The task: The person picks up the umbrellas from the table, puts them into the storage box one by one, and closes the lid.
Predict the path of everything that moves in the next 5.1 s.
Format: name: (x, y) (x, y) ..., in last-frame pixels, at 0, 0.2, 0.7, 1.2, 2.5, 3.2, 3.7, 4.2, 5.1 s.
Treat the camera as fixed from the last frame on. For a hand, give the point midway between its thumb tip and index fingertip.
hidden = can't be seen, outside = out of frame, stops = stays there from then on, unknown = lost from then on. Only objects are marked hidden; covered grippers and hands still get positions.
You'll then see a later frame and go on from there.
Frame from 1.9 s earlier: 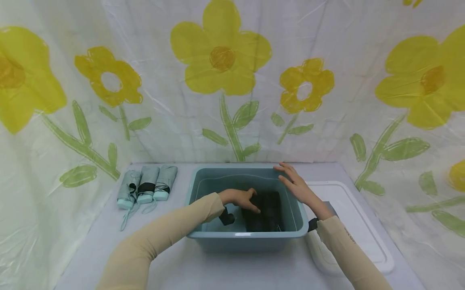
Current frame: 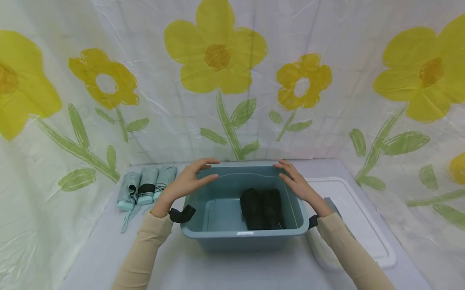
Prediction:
light blue folded umbrella: (165, 180) (165, 180) (165, 180) (165, 180) (165, 180) (169, 179) (174, 178) (176, 177) (174, 181)
left hand: (215, 170) (206, 169) (188, 172) (182, 176) (174, 185) (171, 186) (173, 184) (173, 183) (171, 180)

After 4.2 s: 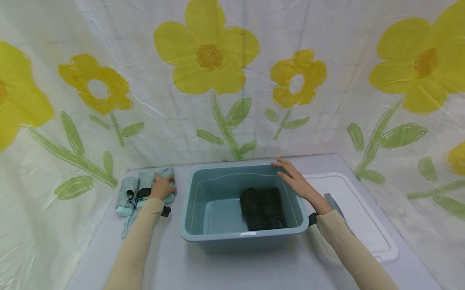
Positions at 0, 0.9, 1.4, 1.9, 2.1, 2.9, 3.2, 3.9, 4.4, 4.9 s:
light blue folded umbrella: (166, 184) (166, 186) (167, 184) (168, 180) (170, 179) (179, 175) (184, 174) (205, 177) (216, 183) (223, 192)
left hand: (171, 186) (169, 183) (169, 176) (168, 170) (170, 168) (179, 163) (184, 160) (205, 163) (215, 171) (222, 180)

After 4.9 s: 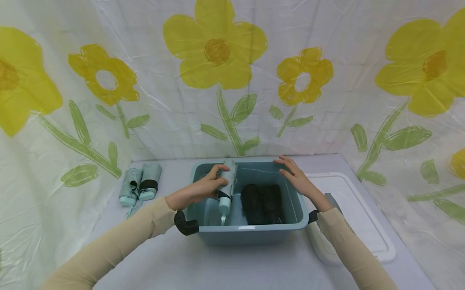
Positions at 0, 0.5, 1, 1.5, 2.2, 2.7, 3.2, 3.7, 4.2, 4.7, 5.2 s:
light blue folded umbrella: (227, 186) (234, 193) (238, 198) (240, 204) stops
left hand: (225, 175) (233, 182) (238, 188) (239, 198) (242, 201) (240, 195) (230, 187) (207, 168) (186, 166) (170, 175) (153, 185)

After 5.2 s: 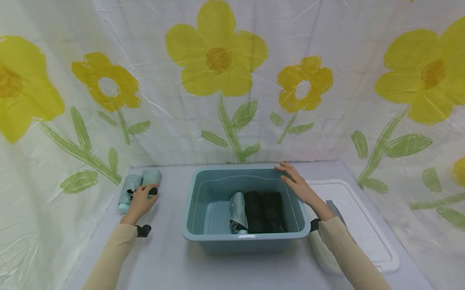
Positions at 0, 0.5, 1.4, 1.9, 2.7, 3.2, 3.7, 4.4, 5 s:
light blue folded umbrella with wide black strap: (149, 186) (149, 186) (150, 186) (151, 184) (151, 187) (155, 186) (160, 184) (167, 180) (175, 179)
left hand: (153, 191) (152, 190) (156, 185) (157, 185) (157, 181) (160, 177) (163, 173) (167, 167) (174, 165)

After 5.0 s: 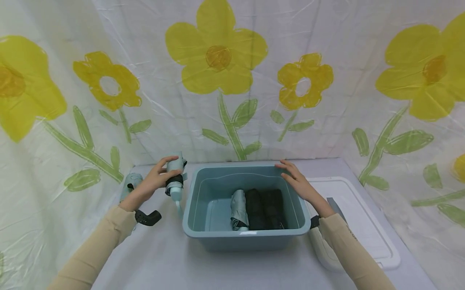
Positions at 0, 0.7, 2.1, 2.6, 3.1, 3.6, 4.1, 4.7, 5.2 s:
light blue folded umbrella with wide black strap: (175, 176) (184, 177) (214, 192) (220, 198) (224, 203) (226, 209) stops
left hand: (175, 163) (183, 162) (216, 178) (223, 185) (227, 192) (230, 201) (232, 204) (230, 204) (227, 200)

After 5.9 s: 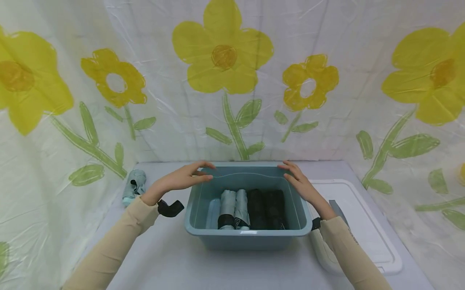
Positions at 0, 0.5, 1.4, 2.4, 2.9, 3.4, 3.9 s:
left hand: (211, 174) (191, 167) (159, 178) (139, 185) (132, 187) stops

